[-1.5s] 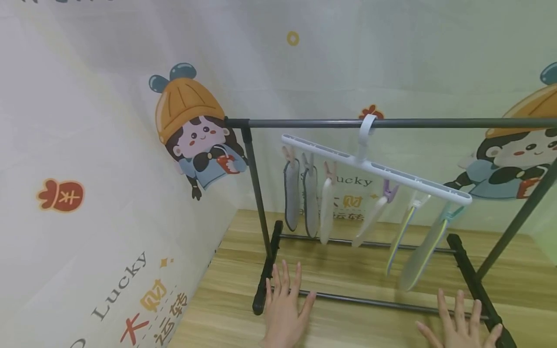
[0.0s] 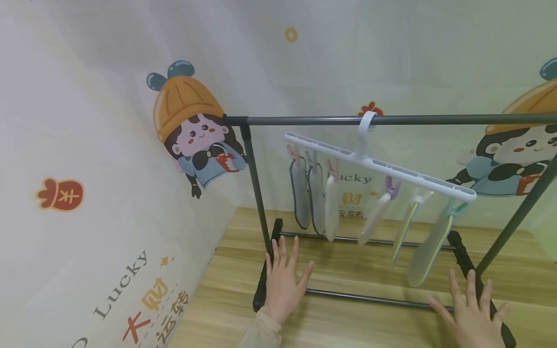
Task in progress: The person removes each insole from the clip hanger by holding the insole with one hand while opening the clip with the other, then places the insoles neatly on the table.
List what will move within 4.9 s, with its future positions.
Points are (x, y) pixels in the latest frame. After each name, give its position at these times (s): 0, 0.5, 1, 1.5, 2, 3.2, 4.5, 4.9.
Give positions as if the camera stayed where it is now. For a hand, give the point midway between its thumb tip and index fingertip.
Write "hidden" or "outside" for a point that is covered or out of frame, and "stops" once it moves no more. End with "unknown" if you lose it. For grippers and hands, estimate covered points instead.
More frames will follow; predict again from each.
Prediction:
left hand: (296, 244) (301, 244) (315, 244) (332, 242) (360, 237) (425, 211) (431, 195) (442, 201)
right hand: (423, 272) (424, 271) (421, 271) (413, 272) (408, 266) (404, 266) (400, 268) (402, 271)

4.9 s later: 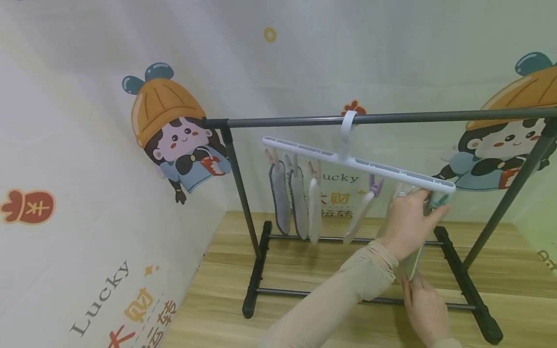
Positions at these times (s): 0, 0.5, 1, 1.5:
beige insole with yellow-green edge: (413, 259) (415, 261) (411, 267) (414, 272)
left hand: (426, 198) (426, 201) (421, 211) (419, 211)
right hand: (390, 269) (393, 271) (393, 274) (403, 284)

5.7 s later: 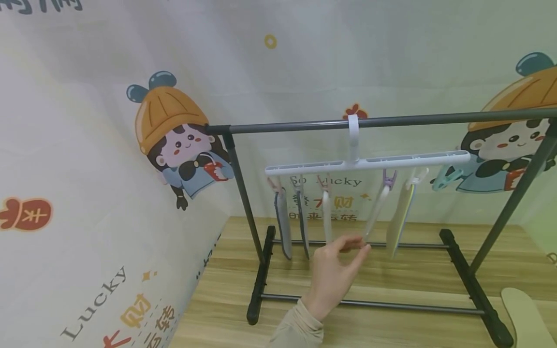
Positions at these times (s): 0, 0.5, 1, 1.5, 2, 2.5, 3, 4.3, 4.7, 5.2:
beige insole with yellow-green edge: (400, 218) (400, 218) (400, 218) (400, 218) (400, 218) (400, 218) (400, 218) (392, 181) (395, 181) (403, 191)
left hand: (354, 238) (352, 237) (357, 233) (370, 223) (379, 211) (385, 203) (388, 195) (387, 187) (389, 188) (392, 187)

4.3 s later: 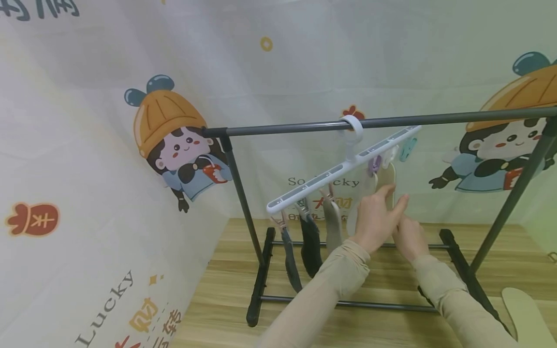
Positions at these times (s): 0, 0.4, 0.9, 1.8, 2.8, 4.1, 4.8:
beige insole with yellow-green edge: (387, 184) (389, 184) (398, 194) (405, 207) (398, 241) (394, 247) (403, 263)
left hand: (386, 188) (388, 188) (390, 188) (393, 186) (404, 192) (397, 186) (403, 191)
right hand: (377, 220) (379, 222) (381, 225) (383, 234) (381, 245) (386, 252) (398, 267)

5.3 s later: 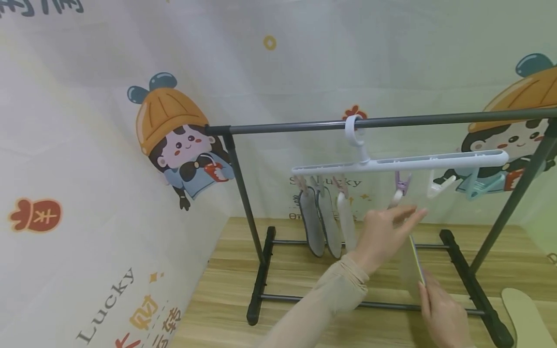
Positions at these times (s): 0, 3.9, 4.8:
beige insole with yellow-green edge: (411, 266) (528, 316) (528, 316)
left hand: (404, 207) (346, 204) (349, 198)
right hand: (404, 269) (469, 291) (390, 251)

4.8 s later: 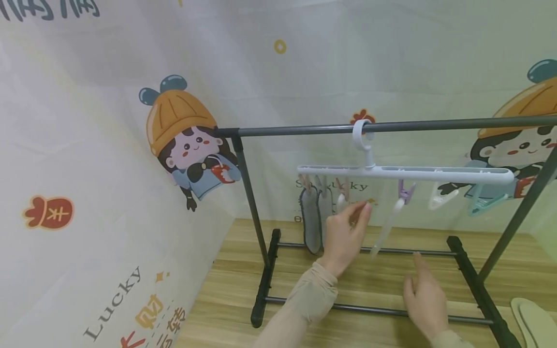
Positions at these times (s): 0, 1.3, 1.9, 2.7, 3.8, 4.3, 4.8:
white insole: (386, 227) (386, 227) (385, 237) (385, 236) (391, 234) (393, 243) (399, 250)
white clip hanger: (386, 173) (386, 173) (386, 170) (382, 173) (374, 174) stops
left hand: (355, 202) (374, 184) (396, 184) (394, 190) (380, 190) (380, 190) (383, 197)
right hand: (396, 256) (370, 230) (367, 226) (372, 232) (383, 240) (389, 248) (397, 256)

